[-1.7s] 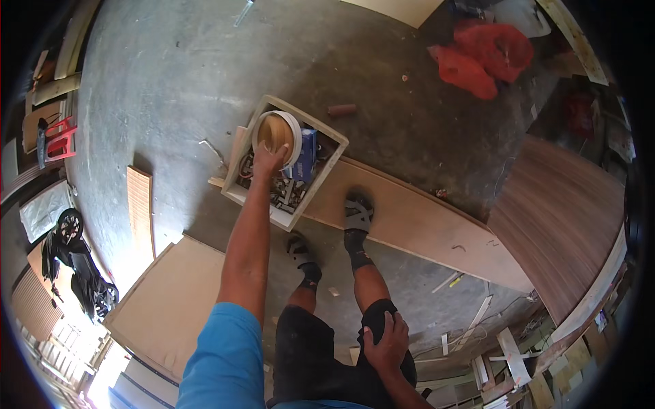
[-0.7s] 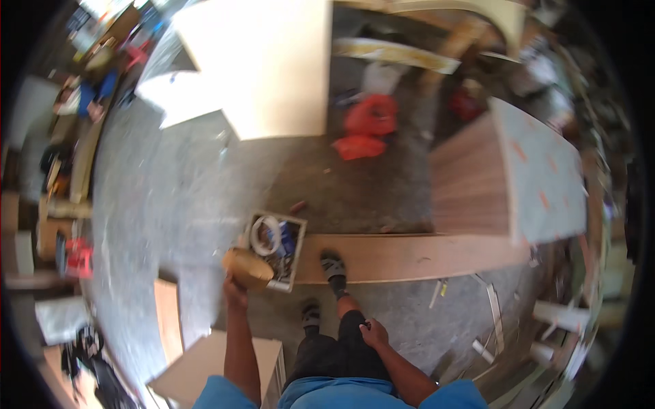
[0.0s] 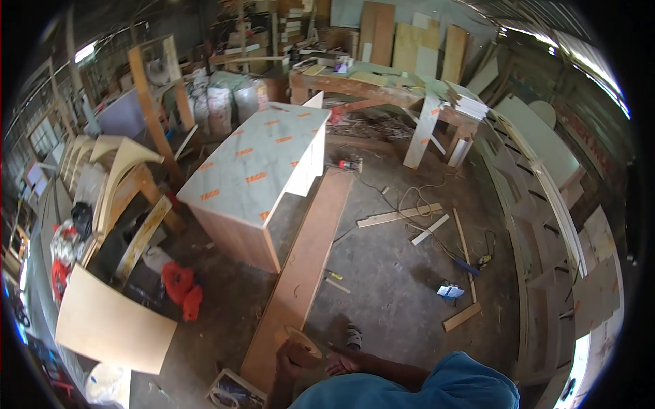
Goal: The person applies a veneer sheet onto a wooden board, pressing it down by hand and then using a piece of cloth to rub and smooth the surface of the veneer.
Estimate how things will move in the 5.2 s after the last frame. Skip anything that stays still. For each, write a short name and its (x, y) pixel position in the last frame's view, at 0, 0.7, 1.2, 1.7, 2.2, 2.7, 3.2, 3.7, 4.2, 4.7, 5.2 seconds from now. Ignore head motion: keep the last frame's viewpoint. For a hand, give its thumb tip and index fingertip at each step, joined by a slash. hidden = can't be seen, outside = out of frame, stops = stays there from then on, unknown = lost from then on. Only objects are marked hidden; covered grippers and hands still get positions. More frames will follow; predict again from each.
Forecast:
roll of wood veneer edge banding: (299, 345) (374, 224) (396, 161) (414, 153) (420, 128) (421, 113) (420, 99) (418, 94) (418, 99) (417, 89) (415, 72)
left hand: (284, 341)/(293, 338) (361, 210)/(371, 208) (390, 151)/(395, 155) (403, 145)/(405, 154) (379, 131)/(380, 141) (372, 123)/(367, 129) (365, 132)/(362, 136) (378, 115)/(377, 119) (376, 122)/(374, 126) (380, 101)/(378, 105) (407, 79)/(399, 74)
right hand: (330, 346)/(327, 360) (388, 232)/(375, 240) (404, 175)/(396, 176) (420, 156)/(420, 157) (425, 131)/(427, 131) (424, 115)/(426, 116) (423, 100)/(423, 101) (422, 94)/(423, 95) (424, 97)/(425, 100) (425, 87)/(426, 88) (407, 70)/(409, 70)

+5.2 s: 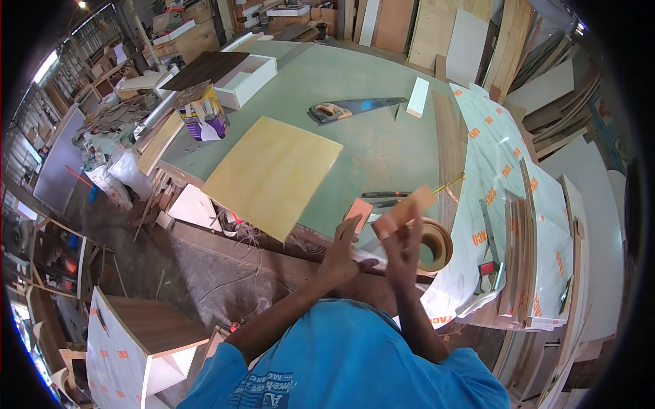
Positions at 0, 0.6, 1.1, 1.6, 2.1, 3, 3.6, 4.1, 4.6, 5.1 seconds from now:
roll of wood veneer edge banding: (428, 245) (422, 250) (429, 246) (416, 250) (415, 246) (427, 234) (427, 235) (402, 251) (417, 237) (408, 232)
left hand: (378, 260)/(359, 217) (327, 180)/(360, 189) (296, 170)/(332, 180) (303, 182)/(322, 218) (282, 272)/(288, 280) (269, 263)/(273, 273) (262, 263)/(269, 268) (274, 260)/(277, 267) (284, 249)/(285, 253) (315, 220)/(316, 224)
right hand: (388, 233)/(408, 208) (356, 306)/(344, 293) (407, 238)/(391, 237) (321, 187)/(301, 200) (345, 162)/(346, 154) (336, 158)/(336, 158) (338, 164)/(340, 165) (337, 163)/(339, 164) (346, 154)/(347, 158) (322, 204)/(318, 197)

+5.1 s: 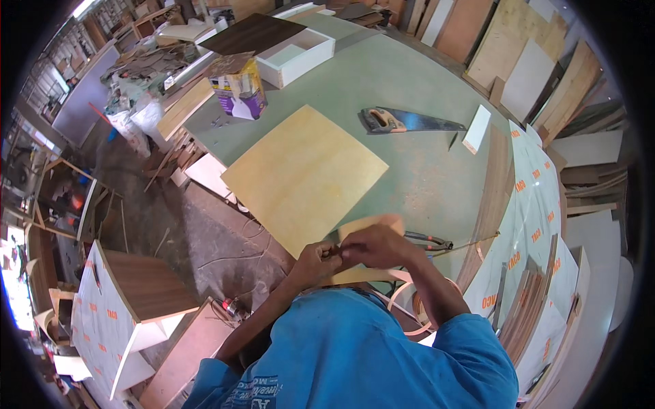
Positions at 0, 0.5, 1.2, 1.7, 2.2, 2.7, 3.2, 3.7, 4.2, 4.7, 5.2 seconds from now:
roll of wood veneer edge banding: (430, 302) (433, 304) (430, 301) (424, 298) (422, 295) (422, 296) (425, 298) (418, 300) (407, 310) (398, 305) (407, 308)
left hand: (341, 257)/(339, 260) (341, 259)/(339, 266) (318, 272)/(321, 278) (294, 270)/(298, 275) (295, 269)/(299, 272) (315, 262)/(314, 268) (355, 265)/(353, 264) (370, 268)/(370, 262) (362, 291)/(364, 284) (360, 291)/(370, 286) (374, 282)/(378, 278)
right hand: (354, 246)/(350, 234) (382, 231)/(384, 227) (420, 155)/(416, 155) (401, 165)/(398, 161) (399, 162)/(399, 159) (428, 158)/(427, 159) (433, 196)/(427, 190) (376, 264)/(378, 259) (378, 286)/(379, 281) (375, 293)/(378, 287) (423, 263)/(425, 261)

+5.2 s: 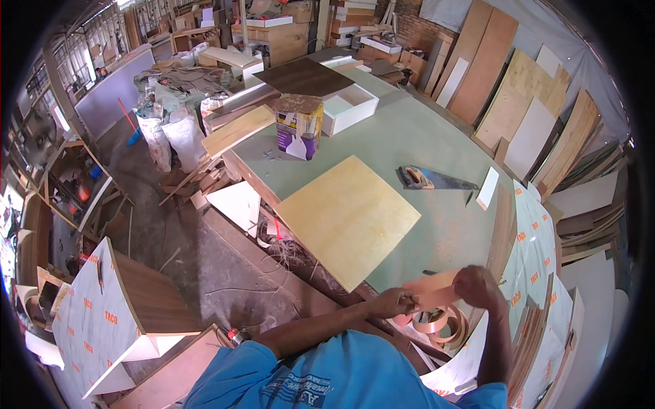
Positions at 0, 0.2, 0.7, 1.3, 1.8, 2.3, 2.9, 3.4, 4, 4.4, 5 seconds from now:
roll of wood veneer edge banding: (444, 325) (446, 321) (450, 321) (437, 321) (438, 315) (439, 313) stops
left hand: (415, 307)/(417, 305) (407, 303)/(412, 296) (384, 301)/(380, 305) (360, 304)/(354, 312) (353, 305)/(351, 309) (357, 314)/(352, 312) (364, 319)/(355, 313) (354, 319)/(344, 322) (345, 325)/(337, 322) (343, 328)/(335, 326) (337, 326)/(330, 324)
right hand: (459, 287)/(460, 285) (477, 254)/(479, 254) (464, 217)/(462, 217) (431, 212)/(428, 210) (429, 212)/(426, 210) (430, 209)/(427, 208) (433, 207)/(431, 205) (434, 207)/(431, 206) (434, 206)/(432, 206) (431, 207)/(429, 207) (427, 207)/(424, 206)

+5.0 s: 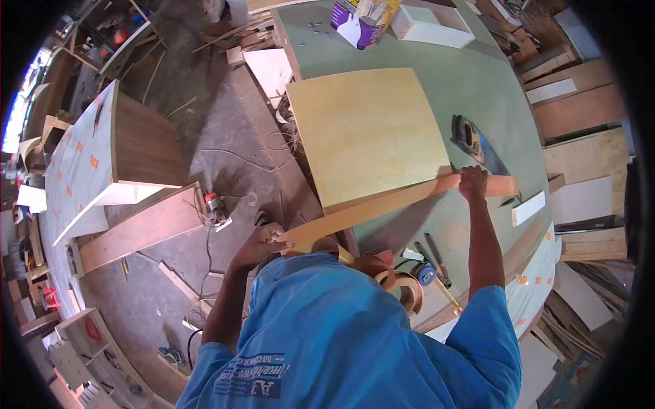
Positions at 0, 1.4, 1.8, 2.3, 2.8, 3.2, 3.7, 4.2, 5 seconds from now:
roll of wood veneer edge banding: (401, 293) (404, 284) (405, 288) (412, 296) (415, 299) (423, 305) (412, 306) (398, 295) (401, 291)
left hand: (290, 247)/(285, 241) (285, 260)/(284, 253) (298, 252)/(298, 249) (430, 218)/(429, 217) (494, 245)/(491, 244) (512, 263)/(509, 260) (473, 295)/(474, 290) (437, 307)/(430, 299) (435, 310)/(432, 299)
right hand: (464, 178)/(462, 175) (464, 175)/(462, 173) (469, 177)/(467, 176) (523, 226)/(531, 217) (454, 262)/(466, 260) (466, 278)/(475, 278) (448, 292)/(450, 291) (427, 305)/(427, 303) (372, 326)/(376, 322)

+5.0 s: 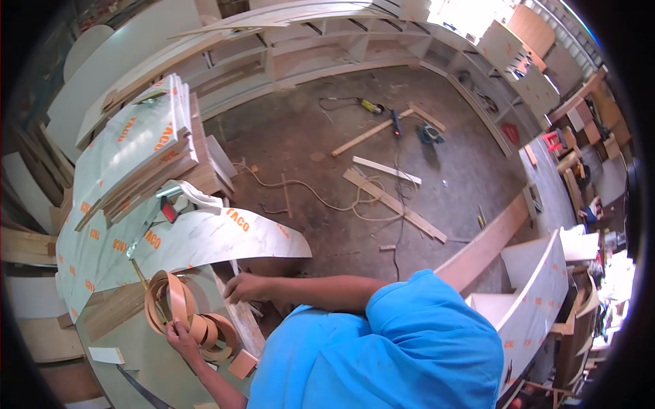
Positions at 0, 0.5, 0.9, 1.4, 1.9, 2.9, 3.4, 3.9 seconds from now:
roll of wood veneer edge banding: (213, 336) (212, 338) hidden hidden hidden (198, 314) (217, 336) (218, 341)
red utility knife: (508, 374) (508, 374) (508, 374) (508, 374) (508, 374) (499, 371) (474, 351) (415, 301)
left hand: (175, 320)/(181, 328) (173, 320)/(173, 320) (215, 258)/(207, 258) (275, 213)/(266, 210) (272, 213)/(263, 209) (194, 310)/(183, 309) (189, 319)/(186, 321) (181, 314)/(183, 315)
right hand: (231, 303)/(227, 299) (390, 288)/(391, 289) (377, 298)/(375, 299) (416, 307)/(414, 308) (416, 382)/(413, 383) (500, 376)/(504, 370) (500, 356)/(503, 357) (407, 285)/(408, 280)

